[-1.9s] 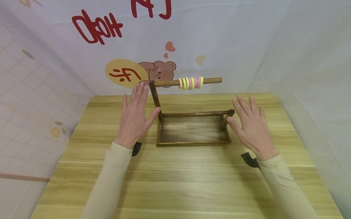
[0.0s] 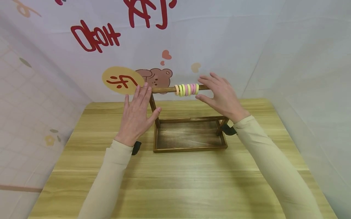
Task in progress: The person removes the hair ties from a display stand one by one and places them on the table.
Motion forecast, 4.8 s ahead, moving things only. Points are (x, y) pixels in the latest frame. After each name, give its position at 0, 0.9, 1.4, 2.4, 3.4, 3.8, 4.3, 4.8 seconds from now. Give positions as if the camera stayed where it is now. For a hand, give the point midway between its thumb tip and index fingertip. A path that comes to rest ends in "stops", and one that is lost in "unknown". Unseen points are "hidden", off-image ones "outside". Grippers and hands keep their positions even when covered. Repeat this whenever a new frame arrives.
yellow hair tie: (197, 89) (197, 89) (199, 88) (211, 85) (224, 87) (228, 94) (226, 114) (218, 133)
right hand: (198, 88) (196, 89) (198, 89) (210, 86) (224, 87) (228, 96) (225, 115) (218, 134)

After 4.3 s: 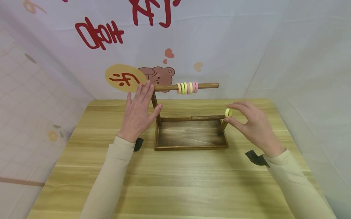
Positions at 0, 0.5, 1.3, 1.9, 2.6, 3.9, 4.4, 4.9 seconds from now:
yellow hair tie: (228, 113) (220, 132) (211, 153) (208, 161) (204, 166) (204, 168) stops
right hand: (227, 114) (219, 133) (207, 155) (206, 163) (202, 168) (202, 170) (206, 157) (210, 142)

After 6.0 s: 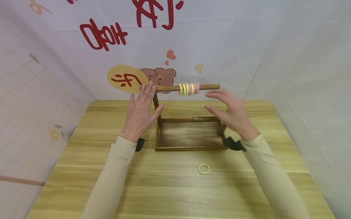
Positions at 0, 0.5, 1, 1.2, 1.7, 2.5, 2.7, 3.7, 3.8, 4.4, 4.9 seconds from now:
pink hair tie: (198, 88) (198, 88) (198, 88) (198, 88) (198, 89) (198, 89) (200, 88) (212, 87) (214, 87) (222, 87) (225, 90)
right hand: (207, 102) (203, 93) (200, 91) (199, 90) (197, 90) (196, 90) (199, 89) (211, 87) (212, 87) (220, 87) (225, 90)

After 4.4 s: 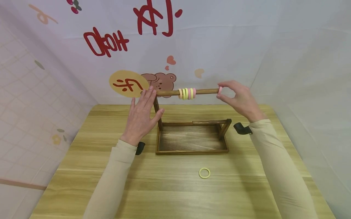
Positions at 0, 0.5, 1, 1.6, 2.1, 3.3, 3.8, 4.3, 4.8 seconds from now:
pink hair tie: (220, 91) (224, 94) (225, 100) (222, 116) (209, 134) (190, 168) (190, 171) stops
right hand: (218, 91) (223, 93) (225, 100) (222, 116) (208, 136) (188, 170) (189, 173) (188, 174) (191, 169)

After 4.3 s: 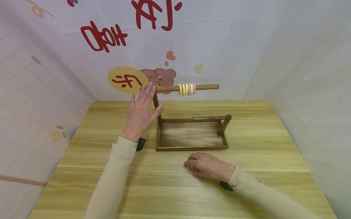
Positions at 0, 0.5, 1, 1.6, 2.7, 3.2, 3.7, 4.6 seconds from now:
right hand: (188, 170) (191, 166) (201, 147) (210, 106) (198, 91) (194, 89) (194, 89) (202, 91)

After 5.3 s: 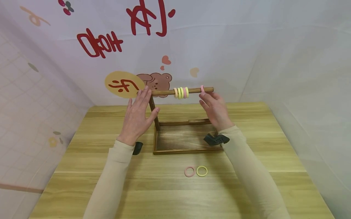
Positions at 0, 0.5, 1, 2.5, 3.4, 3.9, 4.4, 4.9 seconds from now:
light pink hair tie: (202, 90) (208, 89) (214, 90) (224, 114) (218, 141) (218, 150) (217, 157) (216, 162)
right hand: (204, 93) (209, 90) (214, 89) (223, 116) (218, 142) (218, 152) (217, 159) (216, 165)

